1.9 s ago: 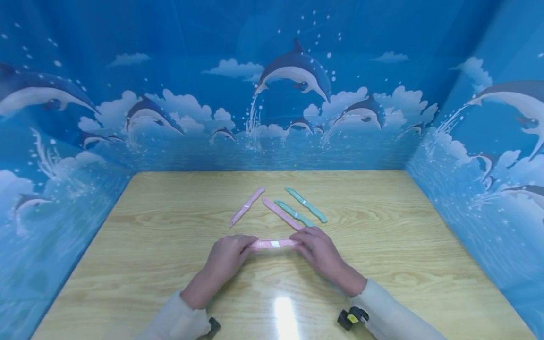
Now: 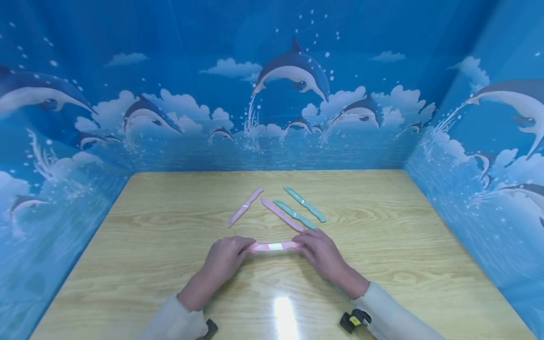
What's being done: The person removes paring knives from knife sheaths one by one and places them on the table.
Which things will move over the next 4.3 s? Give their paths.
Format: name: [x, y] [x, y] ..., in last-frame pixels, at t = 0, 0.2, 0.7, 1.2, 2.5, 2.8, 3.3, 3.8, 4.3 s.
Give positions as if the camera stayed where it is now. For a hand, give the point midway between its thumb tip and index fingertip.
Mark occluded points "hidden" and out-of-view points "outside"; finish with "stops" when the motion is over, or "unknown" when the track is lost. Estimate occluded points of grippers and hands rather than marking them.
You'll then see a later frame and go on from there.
pink paring knife: [285, 246] [285, 245] [287, 246] [287, 247] [291, 238] [286, 233] [282, 225] [264, 221] [247, 219]
pink knife sheath: [258, 247] [257, 247] [256, 247] [254, 247] [248, 239] [243, 234] [238, 226] [227, 222] [224, 222]
left hand: [252, 247] [251, 247] [251, 247] [249, 248] [243, 239] [238, 236] [233, 229] [225, 224] [221, 221]
right hand: [293, 247] [294, 246] [294, 247] [295, 247] [300, 240] [294, 238] [284, 232] [264, 231] [246, 229]

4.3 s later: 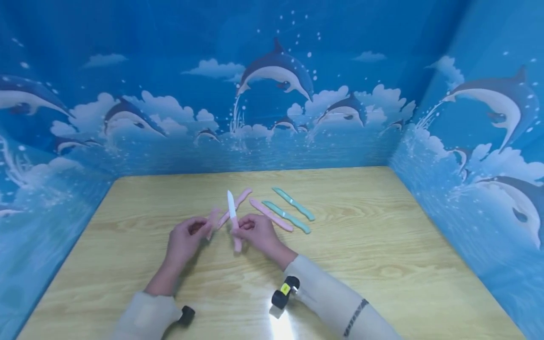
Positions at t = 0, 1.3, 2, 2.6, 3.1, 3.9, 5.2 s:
pink paring knife: [235, 220] [206, 222] [203, 227] [202, 229] [203, 236] stops
pink knife sheath: [212, 224] [199, 231] [202, 235] [203, 235] [203, 236] hidden hidden
left hand: [208, 223] [195, 227] [197, 235] [196, 235] [197, 236] [208, 218] [225, 219]
right hand: [234, 230] [210, 229] [211, 233] [211, 234] [214, 235] [231, 217] [241, 202]

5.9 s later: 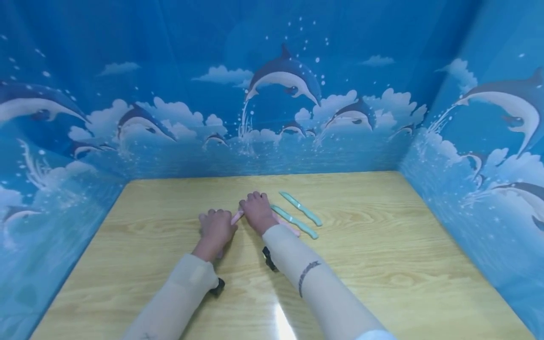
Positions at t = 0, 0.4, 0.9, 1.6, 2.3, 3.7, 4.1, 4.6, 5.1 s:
pink paring knife: [241, 212] [242, 214] [245, 211] [261, 214] [270, 234] [271, 249] stops
pink knife sheath: [235, 219] [236, 220] [235, 218] [245, 219] [248, 234] [250, 249] stops
left hand: [232, 227] [233, 225] [236, 219] [241, 219] [247, 236] [250, 251] stops
right hand: [246, 211] [246, 211] [249, 205] [263, 214] [273, 236] [274, 251] stops

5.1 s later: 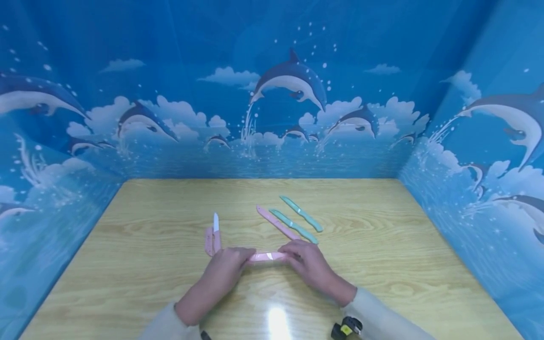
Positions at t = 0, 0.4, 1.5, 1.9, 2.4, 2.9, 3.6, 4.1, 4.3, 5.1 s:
right hand: [279, 257] [280, 256] [281, 258] [282, 258] [281, 259] [283, 258] [285, 258] [288, 258] stops

